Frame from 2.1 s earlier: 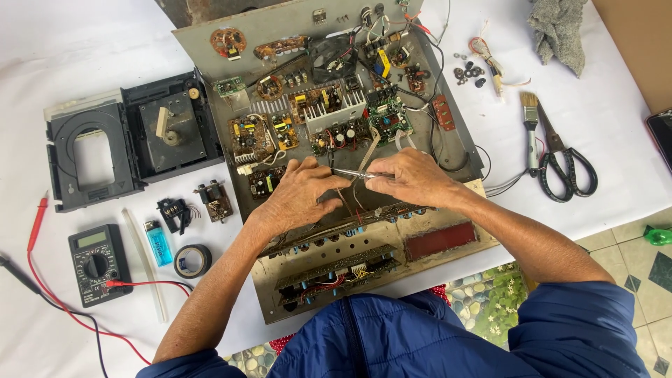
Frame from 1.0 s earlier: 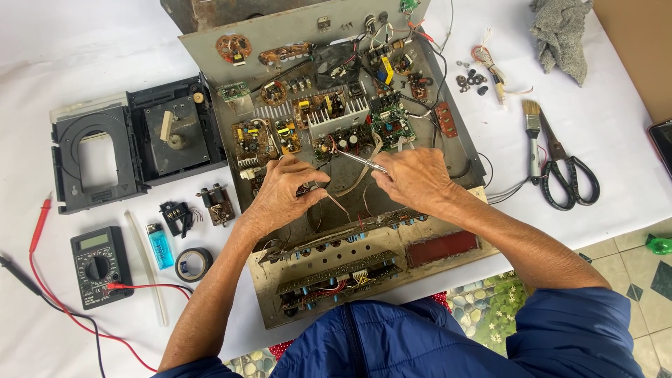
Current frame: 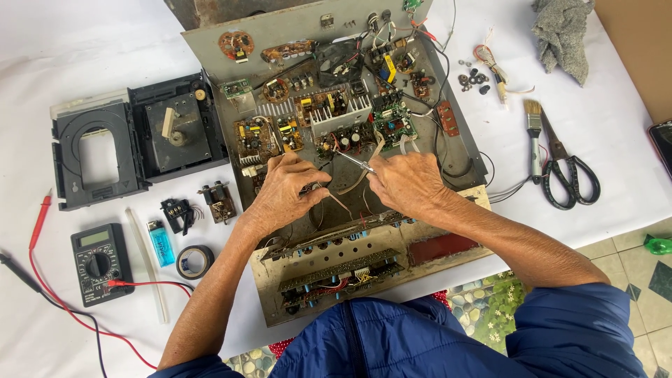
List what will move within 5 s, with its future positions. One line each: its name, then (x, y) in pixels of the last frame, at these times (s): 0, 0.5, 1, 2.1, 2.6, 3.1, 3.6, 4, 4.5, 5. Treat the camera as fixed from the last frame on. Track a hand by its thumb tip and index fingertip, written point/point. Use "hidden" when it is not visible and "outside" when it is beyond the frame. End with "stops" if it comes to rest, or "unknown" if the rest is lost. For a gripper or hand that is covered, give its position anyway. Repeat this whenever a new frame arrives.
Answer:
silver metal tweezers: (361, 164) (359, 165) (358, 165) (361, 167) (363, 165) (367, 163) (402, 160) (422, 161) (427, 154) (427, 160)
thin white wire: (336, 200) (338, 200) (337, 200) (337, 202) (337, 201) (337, 203) (337, 204) (341, 201) (333, 182) (344, 193)
left hand: (326, 189)/(330, 183) (328, 191)/(332, 184) (328, 189)/(331, 182) (326, 192)/(330, 185) (326, 192)/(330, 185) (326, 193)/(331, 189) (330, 204)/(326, 204) (338, 195)/(328, 200) (325, 181)/(323, 186) (324, 192)/(322, 196)
right hand: (372, 175)/(383, 176) (372, 180)/(382, 179) (371, 182)/(381, 180) (374, 182)/(386, 183) (375, 176)/(387, 176) (378, 171)/(390, 177) (415, 173)/(418, 177) (430, 175)/(424, 173) (436, 178)/(428, 171) (436, 180)/(428, 173)

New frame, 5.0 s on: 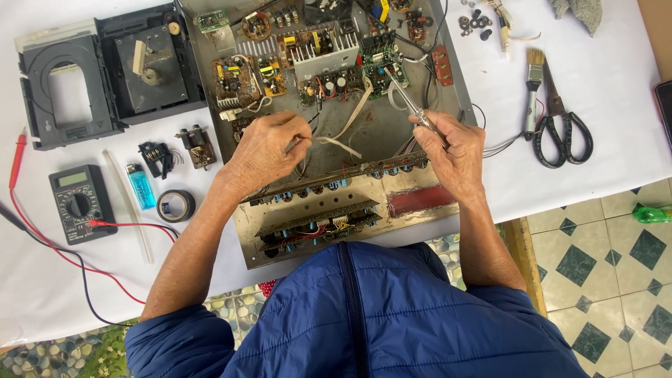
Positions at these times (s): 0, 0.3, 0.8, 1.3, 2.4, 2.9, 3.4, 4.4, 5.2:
thin white wire: (326, 140) (338, 139) (362, 164) (361, 145) (326, 119) (327, 120) (325, 91) (346, 137) (328, 123)
left hand: (305, 138)/(302, 141) (316, 150)/(308, 141) (350, 156)/(355, 153) (347, 140)/(353, 145) (323, 113)/(332, 112) (327, 122)/(335, 132) (329, 106)/(340, 105) (346, 143)/(350, 153) (321, 117)/(331, 117)

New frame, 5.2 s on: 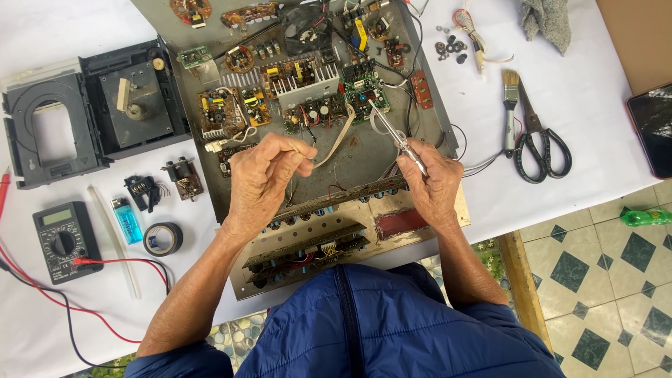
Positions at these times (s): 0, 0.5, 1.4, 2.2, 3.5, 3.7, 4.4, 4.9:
silver metal tweezers: (398, 138) (397, 137) (397, 138) (396, 137) (400, 131) (394, 148) (381, 167) (381, 167)
thin white wire: (309, 159) (295, 162) (267, 150) (294, 167) (294, 167) (290, 163) (295, 161) (325, 153)
left hand: (301, 153)/(311, 153) (278, 163)/(284, 169) (245, 151)/(250, 160) (289, 183)/(286, 187) (296, 179)/(293, 183) (291, 170)/(290, 174) (291, 149)/(293, 154) (335, 105)/(331, 115)
right hand: (405, 156)/(400, 149) (404, 156)/(399, 150) (405, 157)/(402, 150) (404, 155)/(402, 149) (411, 140)/(407, 133) (407, 152)/(402, 147) (377, 149)/(373, 143) (324, 131)/(333, 123)

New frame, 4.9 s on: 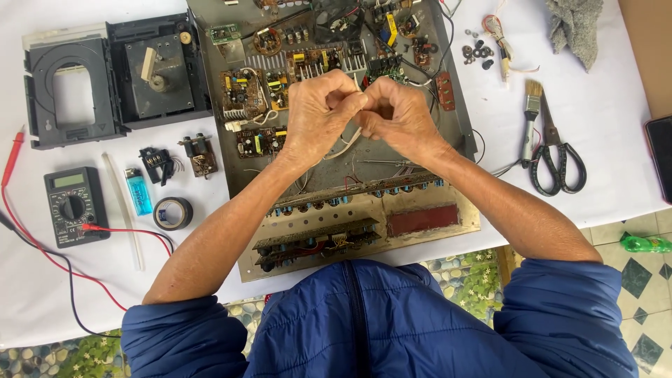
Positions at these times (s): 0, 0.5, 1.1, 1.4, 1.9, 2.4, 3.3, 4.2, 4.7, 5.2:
thin white wire: (349, 140) (372, 130) (369, 126) (368, 125) (369, 131) (366, 130) (372, 130) (365, 129) stops
left hand: (365, 93)/(360, 102) (354, 147)/(352, 157) (354, 168)/(348, 159) (354, 168)/(352, 157) (349, 174)/(349, 160) (350, 172)/(348, 162) (345, 177)/(343, 164) (347, 172)/(348, 159) (345, 176)/(344, 164) (348, 173)/(342, 160)
right hand: (351, 118)/(360, 111) (368, 112)/(375, 112) (369, 102)/(372, 107) (366, 102)/(370, 107) (364, 109)/(371, 113) (364, 110)/(370, 111) (369, 111)/(374, 115) (366, 104)/(370, 109) (363, 100)/(367, 107) (358, 98)/(363, 106)

